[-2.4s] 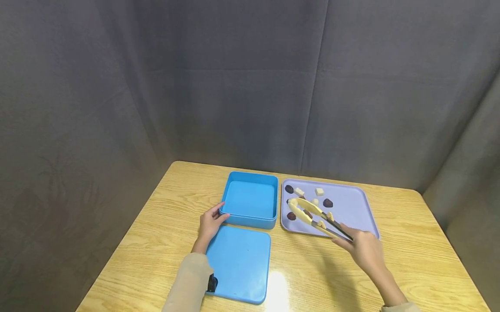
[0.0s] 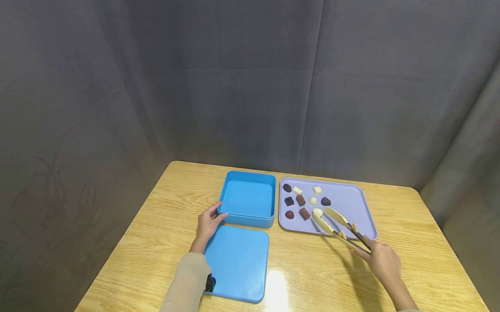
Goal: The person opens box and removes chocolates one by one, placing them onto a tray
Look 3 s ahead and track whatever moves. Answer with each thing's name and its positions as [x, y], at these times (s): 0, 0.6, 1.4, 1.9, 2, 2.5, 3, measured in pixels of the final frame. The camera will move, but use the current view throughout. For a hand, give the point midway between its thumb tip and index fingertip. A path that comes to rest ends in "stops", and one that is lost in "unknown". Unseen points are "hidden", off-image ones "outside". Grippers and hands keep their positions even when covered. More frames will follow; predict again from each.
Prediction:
metal tongs with cream tips: [345, 231] [353, 241] [361, 260] [368, 271] [369, 273] [370, 283] [370, 283]
right hand: [353, 239] [359, 250] [371, 270] [379, 281] [380, 283] [384, 291] [383, 291]

